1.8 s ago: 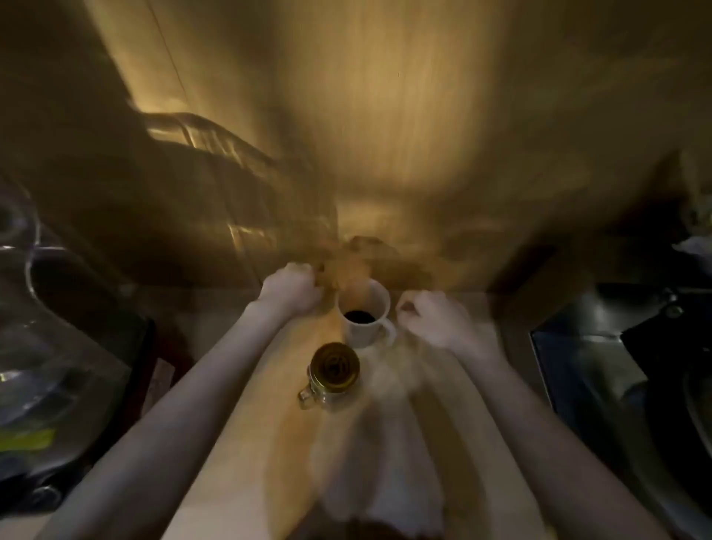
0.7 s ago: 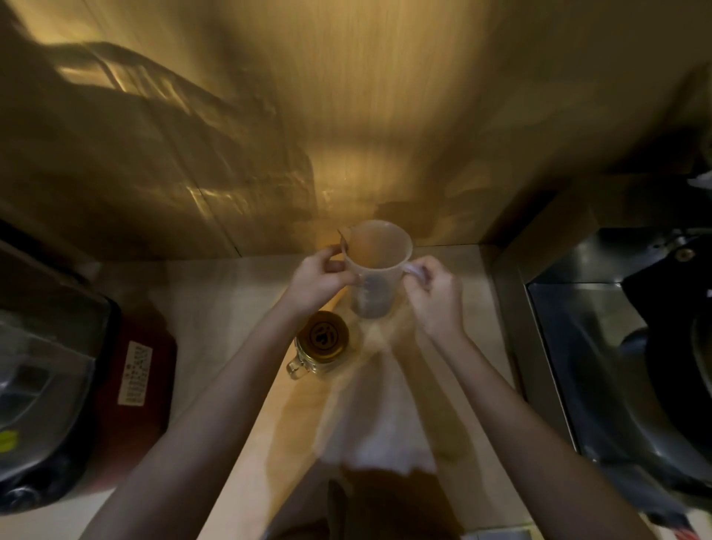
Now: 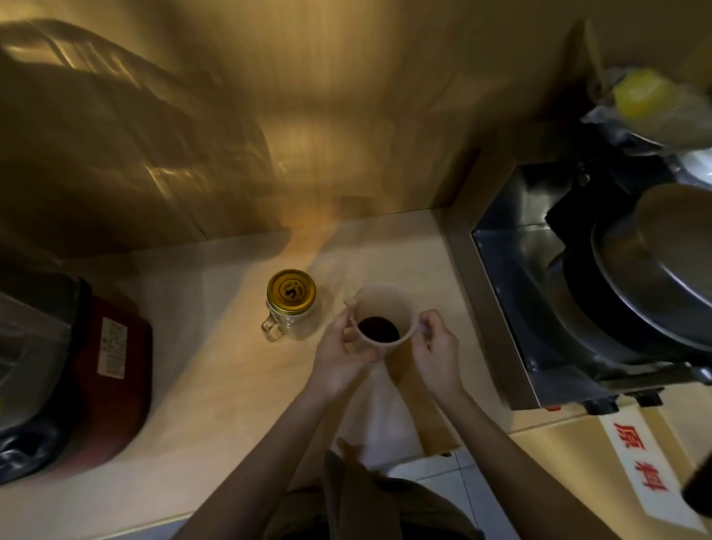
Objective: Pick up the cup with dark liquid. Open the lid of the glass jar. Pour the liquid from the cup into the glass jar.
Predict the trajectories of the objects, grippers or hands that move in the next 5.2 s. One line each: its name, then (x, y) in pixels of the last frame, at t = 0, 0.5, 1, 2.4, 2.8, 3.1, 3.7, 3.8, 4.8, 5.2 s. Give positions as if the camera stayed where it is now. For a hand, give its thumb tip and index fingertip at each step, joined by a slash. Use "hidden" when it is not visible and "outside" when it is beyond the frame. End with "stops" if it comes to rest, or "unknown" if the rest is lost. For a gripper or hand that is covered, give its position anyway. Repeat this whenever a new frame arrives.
translucent plastic measuring cup: (382, 317) (380, 333) (380, 336) (380, 336) (380, 336) (380, 336) (380, 336) (380, 336) (375, 326) (375, 310)
gold metal jar lid: (290, 291) (290, 291) (290, 291) (343, 270) (339, 281) (336, 292) (343, 296) stops
left hand: (391, 352)/(369, 303) (390, 371)/(366, 322) (306, 321)/(307, 306) (316, 325)/(278, 287) (316, 326)/(277, 288) (315, 328)/(278, 289) (319, 326)/(283, 287) (319, 326)/(281, 286) (267, 325)/(272, 328) (271, 315)/(289, 336)
right hand: (416, 328)/(412, 329) (414, 344)/(410, 349) (364, 282)/(366, 279) (344, 288)/(336, 259) (340, 306)/(333, 268) (344, 306)/(329, 273) (351, 281)/(344, 263) (361, 282)/(355, 273) (408, 307)/(414, 342) (407, 290)/(411, 323)

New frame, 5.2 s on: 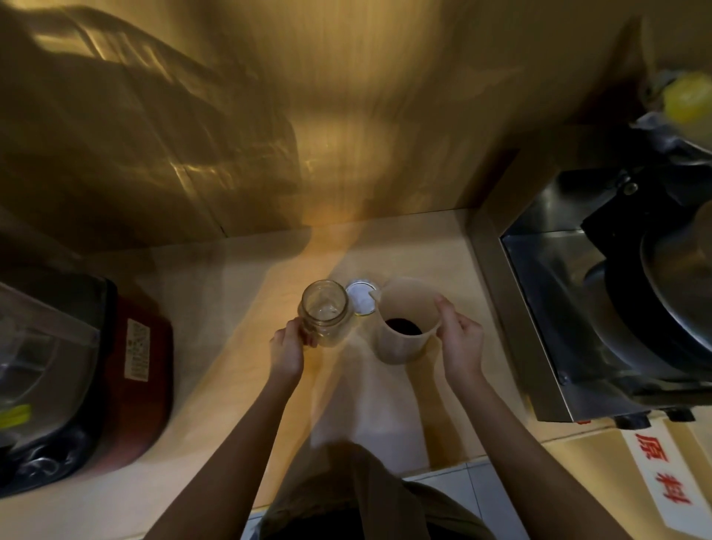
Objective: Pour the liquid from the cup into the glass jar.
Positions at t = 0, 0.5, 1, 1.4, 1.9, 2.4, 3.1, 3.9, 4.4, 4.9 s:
translucent plastic measuring cup: (406, 318) (406, 280) (409, 228) (402, 223) (400, 211) (400, 203) (406, 189) (410, 177) (408, 172) (406, 167)
glass jar with handle: (326, 313) (327, 302) (332, 298) (344, 307) (344, 296) (343, 294) (347, 286) stops
left hand: (297, 320)/(315, 341) (292, 282)/(296, 310) (298, 256)/(312, 289) (308, 265)/(306, 307) (301, 260)/(304, 313) (303, 255)/(303, 309) (304, 245)/(312, 296) (306, 246)/(315, 296) (304, 246)/(311, 296) (300, 243)/(301, 294)
right hand: (439, 298)/(443, 333) (441, 242)/(435, 283) (404, 151)/(436, 195) (367, 140)/(420, 183) (365, 148)/(415, 183) (355, 143)/(404, 183) (347, 154)/(403, 180) (343, 161)/(397, 185) (338, 147)/(392, 171) (335, 147)/(390, 172)

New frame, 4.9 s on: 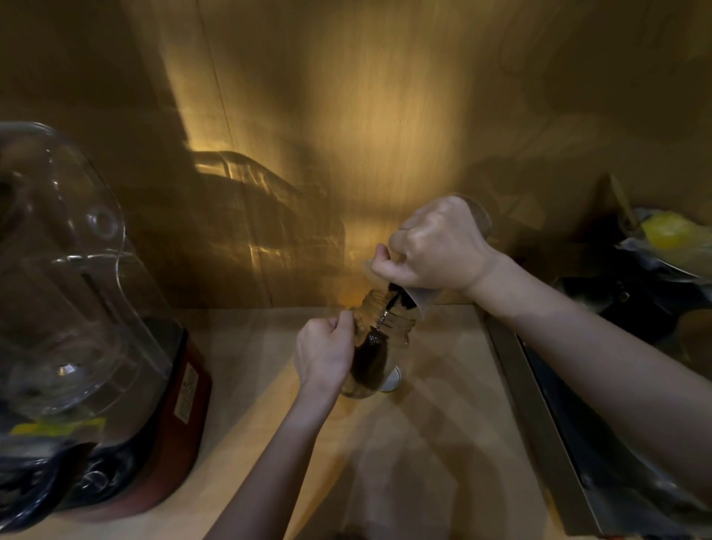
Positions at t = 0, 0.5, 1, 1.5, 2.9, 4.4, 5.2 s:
translucent plastic measuring cup: (428, 259) (428, 257) (426, 252) (426, 252) (416, 239) (413, 227) (405, 225)
right hand: (381, 243)/(417, 262) (380, 244)/(414, 261) (377, 248)/(411, 260) (377, 251)/(410, 263) (366, 248)/(399, 258) (365, 250)/(401, 260) (358, 251)/(392, 261)

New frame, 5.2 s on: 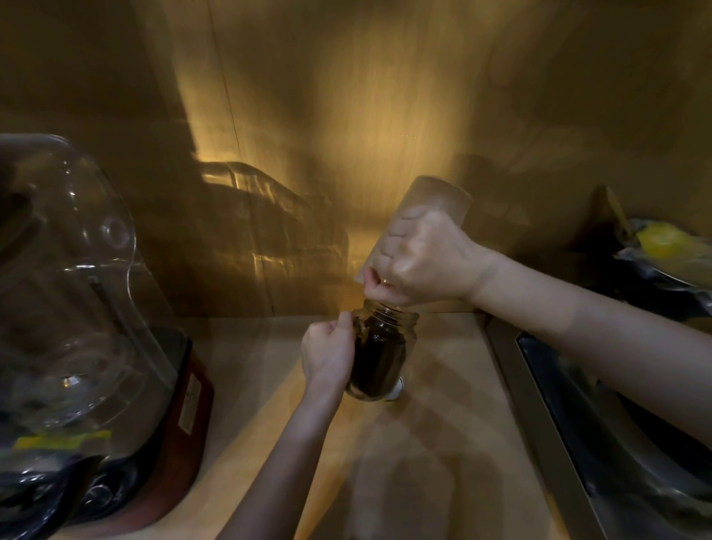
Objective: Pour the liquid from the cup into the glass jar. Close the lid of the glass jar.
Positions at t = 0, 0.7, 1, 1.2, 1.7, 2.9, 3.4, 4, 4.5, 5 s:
translucent plastic measuring cup: (415, 236) (410, 292) (406, 312) (393, 317) (361, 319) (357, 326) stops
glass jar with handle: (380, 352) (363, 369) (336, 378) (347, 377) (356, 381) (355, 401) (355, 398) (345, 401) stops
gold metal jar lid: (395, 389) (395, 389) (395, 389) (395, 389) (395, 389) (387, 390) (397, 384) (353, 393) stops
left hand: (344, 312)/(351, 344) (326, 340)/(333, 361) (297, 367)/(309, 373) (312, 365)/(326, 369) (328, 371)/(330, 387) (323, 384)/(335, 412) (364, 426)/(342, 369) (366, 427)/(348, 375) stops
right hand: (369, 261)/(403, 271) (428, 246)/(450, 276) (430, 286)/(435, 306) (417, 298)/(419, 322) (384, 306)/(382, 329) (378, 406)/(389, 367) (395, 412)/(386, 354) (351, 419)/(334, 372) (353, 417)/(341, 373) (335, 404)/(352, 372)

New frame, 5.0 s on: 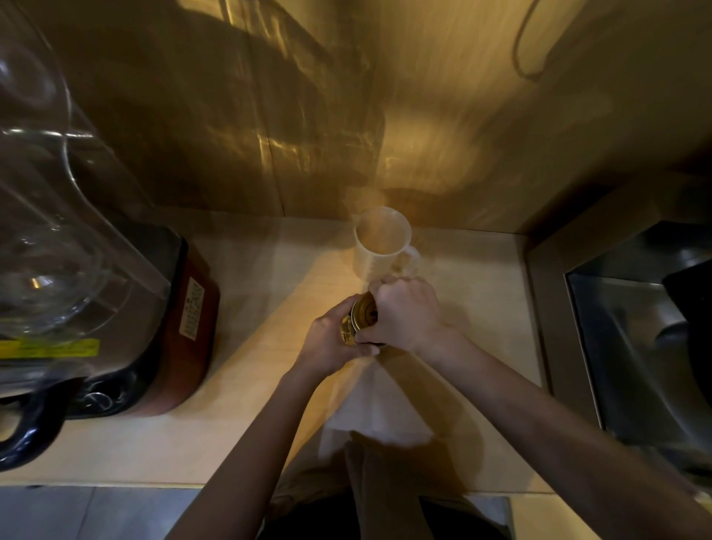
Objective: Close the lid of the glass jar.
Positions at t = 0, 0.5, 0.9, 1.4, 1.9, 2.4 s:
right hand: (352, 330)/(374, 296) (371, 350)/(370, 280) (376, 341)/(387, 274) (362, 344)/(388, 286) (387, 344)/(407, 323) (372, 326)/(399, 280)

